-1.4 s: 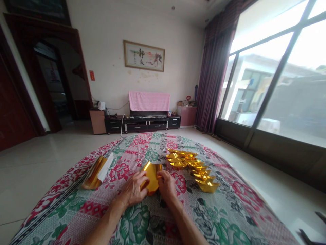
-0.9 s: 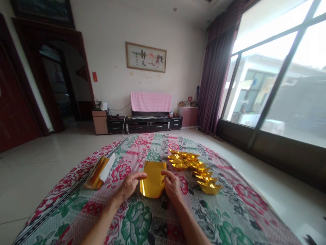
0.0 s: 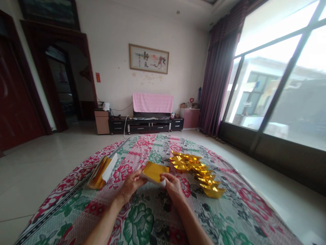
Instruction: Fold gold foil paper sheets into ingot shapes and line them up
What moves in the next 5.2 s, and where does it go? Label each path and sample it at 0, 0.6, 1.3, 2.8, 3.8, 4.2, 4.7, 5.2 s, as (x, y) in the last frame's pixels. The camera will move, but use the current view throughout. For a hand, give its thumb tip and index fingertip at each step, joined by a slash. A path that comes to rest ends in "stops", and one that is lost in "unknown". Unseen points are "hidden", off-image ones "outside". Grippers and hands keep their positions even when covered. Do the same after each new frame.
gold foil paper sheet with white back: (154, 173) (152, 173) (152, 175) (153, 177) (154, 177) (154, 177) (154, 180) (154, 183)
left hand: (147, 180)/(150, 175) (145, 175)/(145, 179) (145, 173)/(146, 169) (145, 175)/(138, 183) (145, 176)/(141, 183) (145, 176)/(140, 184) (146, 176)/(141, 184) (145, 178)/(143, 185)
right hand: (163, 178)/(159, 175) (167, 173)/(159, 176) (160, 177)/(158, 176) (164, 175)/(161, 174) (165, 174)/(161, 173) (165, 174)/(162, 173) (165, 176)/(162, 177) (166, 180)/(163, 182)

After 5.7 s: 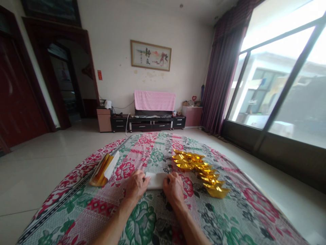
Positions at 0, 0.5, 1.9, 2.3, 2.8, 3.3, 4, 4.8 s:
left hand: (148, 176)/(145, 183) (148, 178)/(147, 174) (154, 187)/(155, 180) (145, 189)/(153, 183) (138, 189)/(152, 183) (153, 185)/(152, 182) (142, 188)/(151, 178) (142, 182)/(151, 176)
right hand: (168, 179)/(165, 181) (168, 181)/(168, 173) (164, 186)/(162, 181) (169, 187)/(162, 181) (173, 186)/(163, 181) (159, 187)/(164, 181) (168, 189)/(167, 174) (166, 184)/(164, 173)

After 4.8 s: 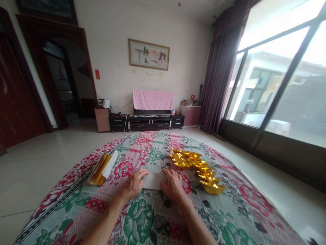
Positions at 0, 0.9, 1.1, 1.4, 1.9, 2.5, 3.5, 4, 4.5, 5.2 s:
gold foil paper sheet with white back: (153, 181) (154, 174) (154, 174) (155, 169) (156, 169) (159, 170) (156, 170) (156, 167) (155, 176) (156, 185)
left hand: (140, 180)/(149, 174) (145, 175)/(147, 174) (145, 174)/(147, 175) (142, 173)/(146, 173) (143, 173)/(147, 172) (141, 170)/(144, 165) (146, 169)/(147, 168) (147, 170)/(148, 170) (145, 174)/(148, 173) (146, 187)/(151, 189)
right hand: (164, 182)/(162, 172) (166, 173)/(163, 172) (166, 175)/(163, 174) (164, 174)/(161, 175) (167, 169)/(164, 170) (167, 174)/(165, 165) (167, 172)/(161, 167) (166, 170)/(167, 170) (167, 168)/(169, 164) (169, 181)/(166, 170)

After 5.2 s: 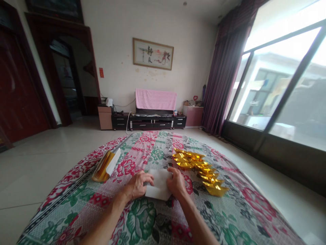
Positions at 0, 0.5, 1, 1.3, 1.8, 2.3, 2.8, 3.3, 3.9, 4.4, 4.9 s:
gold foil paper sheet with white back: (158, 184) (159, 179) (157, 176) (159, 178) (159, 172) (159, 176) stops
left hand: (149, 186)/(153, 187) (152, 186)/(155, 185) (151, 180)/(152, 183) (152, 192)/(152, 188) (151, 176)/(152, 171) (150, 178)/(153, 174) (151, 180)/(154, 178) (149, 178)/(152, 178) (150, 179)/(149, 176) (156, 180)/(149, 176) (154, 181)/(150, 176)
right hand: (171, 180)/(168, 170) (172, 176)/(168, 172) (172, 184)/(165, 171) (170, 187)/(165, 183) (171, 175)/(170, 181) (172, 179)/(170, 167) (169, 181)/(164, 174) (172, 180)/(168, 178) (166, 181)/(169, 177) (166, 182)/(171, 176) (168, 183)/(172, 174)

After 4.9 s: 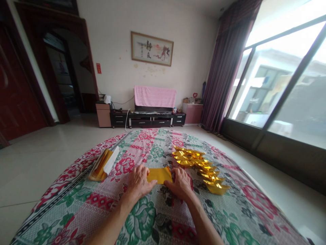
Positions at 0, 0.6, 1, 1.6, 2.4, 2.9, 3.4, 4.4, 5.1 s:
left hand: (154, 180)/(149, 175) (144, 180)/(149, 169) (144, 181)/(149, 174) (148, 180)/(152, 178) (155, 179)/(155, 182) (152, 174)/(155, 173) (151, 173)/(153, 166) (151, 174)/(151, 176) (150, 168)/(151, 166)
right hand: (167, 181)/(172, 172) (172, 182)/(166, 175) (171, 186)/(167, 181) (170, 184)/(167, 181) (165, 184)/(162, 178) (167, 175)/(165, 178) (168, 173)/(166, 174) (170, 171)/(168, 173) (169, 164)/(168, 170)

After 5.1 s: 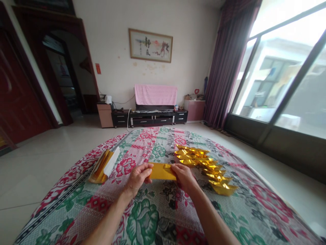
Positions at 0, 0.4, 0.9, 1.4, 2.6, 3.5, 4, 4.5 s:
left hand: (152, 169)/(153, 166) (151, 169)/(151, 160) (151, 171)/(151, 170) (150, 176)/(151, 174) (148, 180)/(152, 182) (155, 177)/(152, 182) (153, 171)/(151, 175) (152, 173)/(150, 175)
right hand: (171, 165)/(171, 170) (171, 163)/(171, 168) (173, 163)/(171, 164) (172, 165)/(170, 167) (172, 182)/(169, 185) (171, 178)/(167, 179) (171, 171)/(170, 175) (171, 174)/(170, 176)

